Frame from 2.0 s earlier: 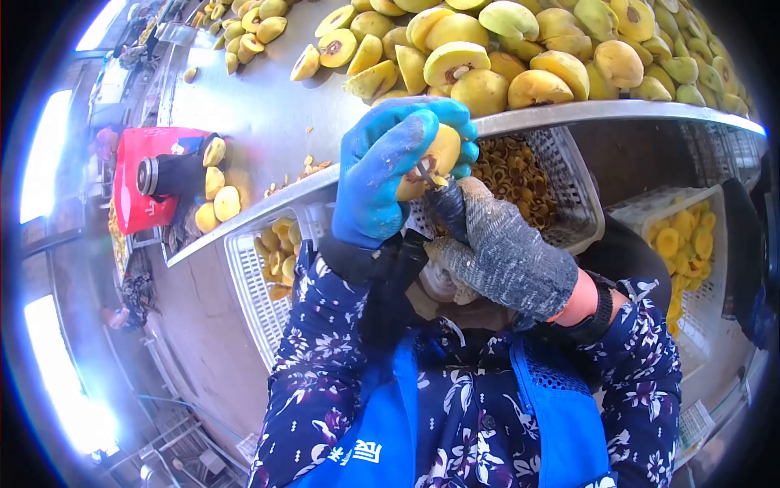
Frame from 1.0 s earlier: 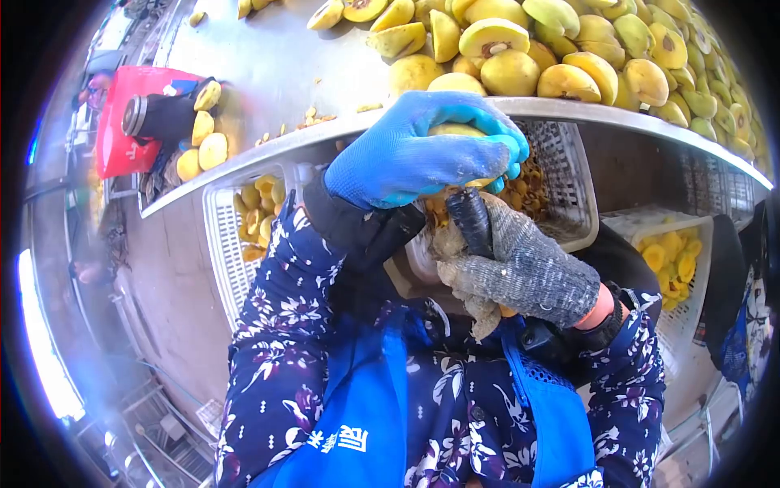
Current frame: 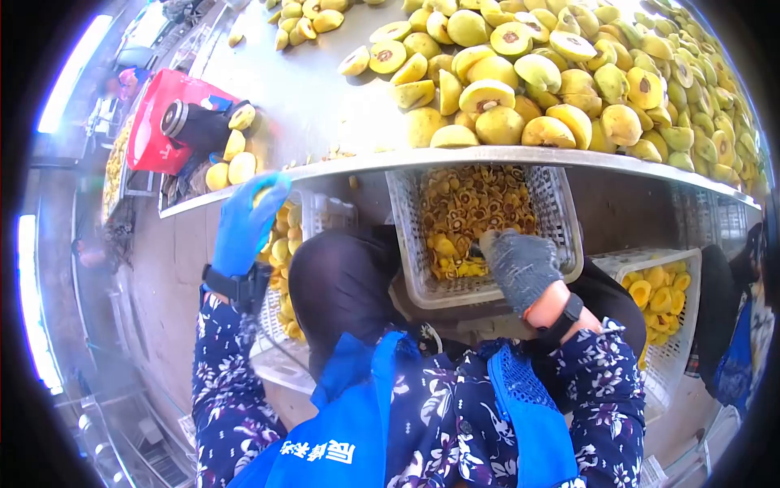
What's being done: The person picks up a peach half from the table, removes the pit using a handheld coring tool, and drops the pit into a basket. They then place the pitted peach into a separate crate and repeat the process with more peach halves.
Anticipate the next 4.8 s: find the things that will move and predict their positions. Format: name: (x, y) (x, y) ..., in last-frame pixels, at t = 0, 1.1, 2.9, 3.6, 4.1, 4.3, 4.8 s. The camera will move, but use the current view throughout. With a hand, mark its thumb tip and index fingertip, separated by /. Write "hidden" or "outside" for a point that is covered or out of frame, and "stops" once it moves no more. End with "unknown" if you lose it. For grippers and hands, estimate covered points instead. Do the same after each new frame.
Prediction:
black-handled coring tool: (479, 250) (532, 145) (511, 153) (458, 176) (451, 189) (452, 193) (461, 211)
yellow peach half: (412, 95) (477, 157) (461, 154) (435, 150) (432, 158) (435, 160) (450, 166)
left hand: (280, 197)/(283, 183) (455, 173)/(471, 129) (466, 123)/(479, 108) (416, 106)/(453, 94) (420, 118)/(454, 107) (425, 122)/(455, 108) (441, 126)/(474, 126)
right hand: (494, 253)/(493, 248) (508, 155)/(485, 150) (490, 157)/(497, 134) (448, 191)/(461, 174) (436, 207)/(450, 182) (435, 216)/(448, 187) (434, 248)/(434, 229)

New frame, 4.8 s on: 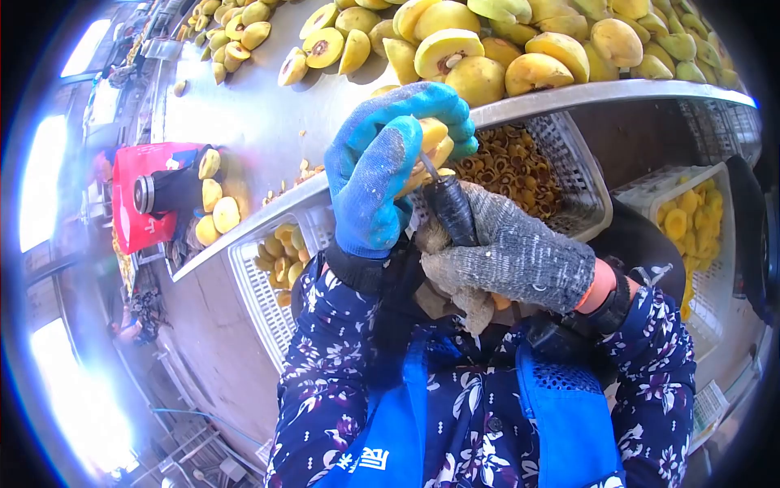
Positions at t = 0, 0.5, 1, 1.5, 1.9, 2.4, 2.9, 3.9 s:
black-handled coring tool: (451, 210) (452, 212) (465, 244) (469, 199) (474, 189) (498, 179) (479, 172) (448, 157)
yellow peach half: (425, 152) (436, 166) (446, 193) (434, 157) (306, 199) hidden hidden hidden
yellow peach half: (384, 93) (384, 93) (384, 93) (384, 93) (384, 93) (384, 93) (370, 104) (400, 114)
left hand: (380, 120)/(435, 97) (418, 121)/(461, 120) (444, 153)/(488, 158) (397, 104)/(451, 92) (300, 186)/(310, 161) (371, 120)/(365, 72) (370, 121)/(365, 78) (363, 90)/(418, 70)
right hand: (429, 268)/(425, 240) (438, 255)/(436, 215) (457, 313)/(451, 296) (461, 234)/(458, 200) (516, 199)/(504, 182) (526, 181)/(522, 175) (492, 193)/(488, 170) (450, 182)/(452, 154)

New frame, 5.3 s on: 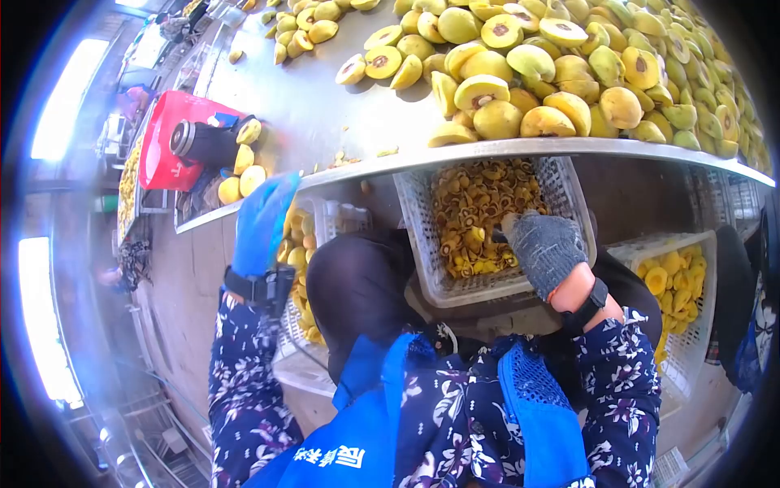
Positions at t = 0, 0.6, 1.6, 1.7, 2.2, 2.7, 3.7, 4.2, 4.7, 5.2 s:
black-handled coring tool: (500, 235) (488, 192) (464, 172) (463, 174) (458, 195) (455, 217) (454, 231) (459, 231) (459, 195) (464, 220)
yellow peach half: (452, 135) (437, 122) (446, 140) (447, 142) (451, 153) (452, 179) (444, 187) (454, 189) (448, 166) hidden
left hand: (293, 188)/(302, 169) (443, 127)/(447, 110) (419, 105)/(453, 100) (421, 108)/(455, 103) (435, 119)/(461, 121) (450, 142)/(475, 154) (464, 167)/(481, 181) (463, 164)/(483, 176) (444, 136)/(469, 139) (304, 232)/(309, 213)
right hand: (516, 235)/(515, 229) (485, 216)/(490, 190) (460, 186)/(466, 171) (460, 183)/(467, 173) (439, 221)/(456, 192) (442, 248)/(444, 197) (438, 270)/(436, 259) (437, 270)/(437, 237) (477, 216)/(476, 200) (491, 221)/(491, 216)

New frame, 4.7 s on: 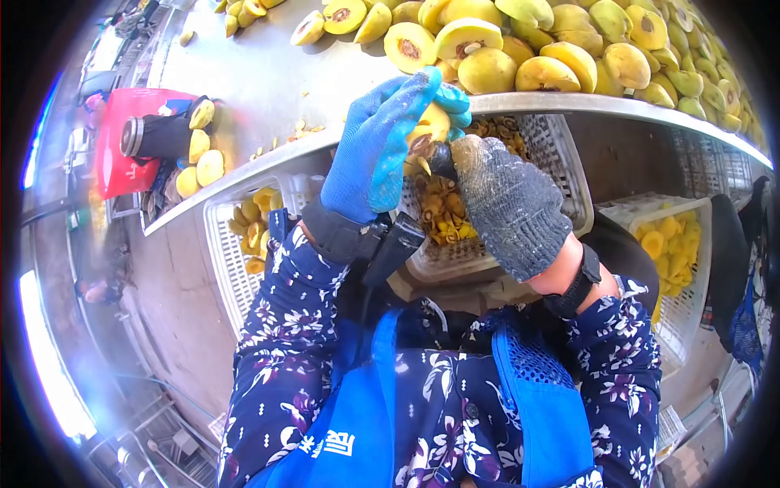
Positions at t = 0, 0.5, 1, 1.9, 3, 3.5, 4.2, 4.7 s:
black-handled coring tool: (442, 161) (450, 191) (473, 165) (459, 123) (465, 156) (473, 176) (485, 212) (482, 195)
yellow peach half: (409, 46) (409, 46) (406, 47) (420, 86) (448, 113) (469, 125) (294, 162) hidden
left hand: (422, 89)/(453, 92) (266, 219)/(269, 196) (396, 45)/(397, 4) (405, 62)/(414, 44) (441, 56)/(480, 71) (479, 67)/(504, 97) (278, 146)/(295, 123) (334, 19)/outside
right hand: (466, 185)/(464, 166) (484, 191)/(482, 184) (503, 177)/(499, 168) (445, 146)/(456, 111) (446, 186)/(456, 133) (451, 211)/(453, 161) (501, 210)/(502, 207) (484, 219)/(477, 210)

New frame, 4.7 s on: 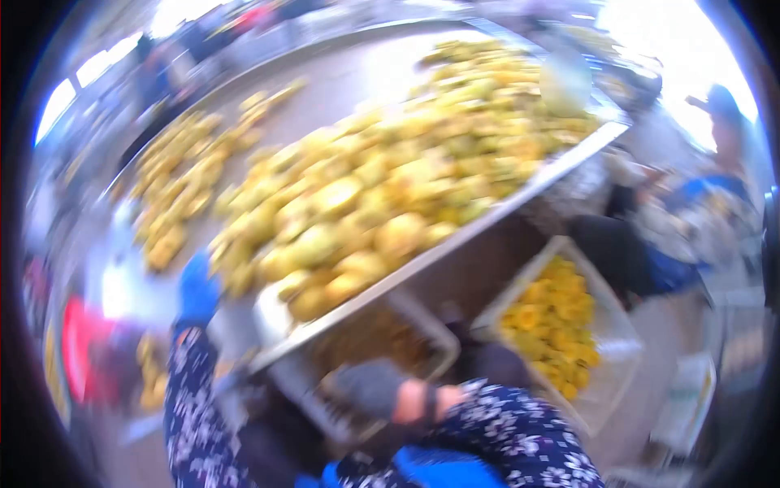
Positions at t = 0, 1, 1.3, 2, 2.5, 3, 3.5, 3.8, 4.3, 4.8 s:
black-handled coring tool: (338, 383) (306, 365) (293, 352) (293, 359) (308, 380) (301, 395) (312, 384) (309, 382) (339, 379) (323, 362)
yellow peach half: (217, 293) (217, 326) (254, 341) (267, 347) (289, 360) (297, 362) (287, 358) (273, 361) hidden hidden
left hand: (215, 276)/(206, 254) (192, 327)/(216, 304) (211, 324)/(247, 306) (235, 330)/(259, 317) (268, 341)/(288, 339) (282, 347)/(298, 346) (255, 334)/(287, 333) (254, 347)/(269, 339) (213, 327)/(196, 297) (247, 297)/(238, 269)
right hand: (338, 400)/(335, 395) (299, 382)/(293, 356) (286, 370)/(293, 347) (290, 369)/(294, 357) (305, 405)/(299, 372) (310, 427)/(304, 421) (312, 398)/(306, 381) (322, 383)/(321, 378) (353, 377)/(353, 373) (321, 380)/(320, 361)

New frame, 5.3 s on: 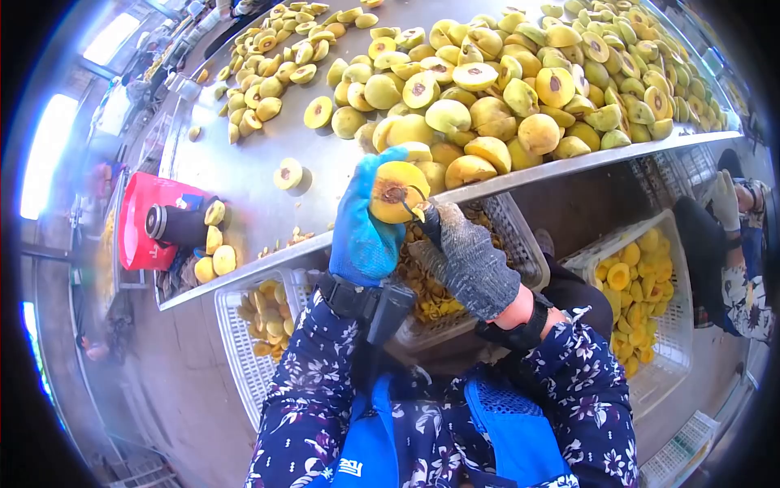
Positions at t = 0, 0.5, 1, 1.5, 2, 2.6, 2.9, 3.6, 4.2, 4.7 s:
black-handled coring tool: (430, 226) (424, 220) (419, 227) (421, 247) (426, 265) (418, 258) hidden hidden (415, 271) (411, 234)
yellow peach half: (399, 192) (398, 199) (404, 201) (416, 211) (416, 219) (402, 223) (319, 250) hidden hidden hidden
small pale peach half: (288, 174) (288, 174) (288, 174) (288, 174) (288, 174) (288, 174) (288, 174) (282, 180) (302, 181) (371, 196)
left hand: (377, 166)/(395, 154) (391, 184)/(391, 165) (372, 174)/(405, 164) (386, 175)/(417, 177) (417, 194)/(434, 197) (378, 183)/(421, 197) (307, 214)/(324, 200) (273, 162)/(268, 146) (302, 178)/(303, 171) (332, 163)/(368, 163)
right hand: (418, 245)/(426, 212) (421, 234)/(425, 217) (413, 243)/(419, 226) (411, 274)/(423, 243) (413, 304)/(410, 289) (423, 273)/(424, 256) (445, 294)/(447, 292) (438, 294)/(438, 287) (416, 279)/(414, 271) (400, 260)/(405, 226)

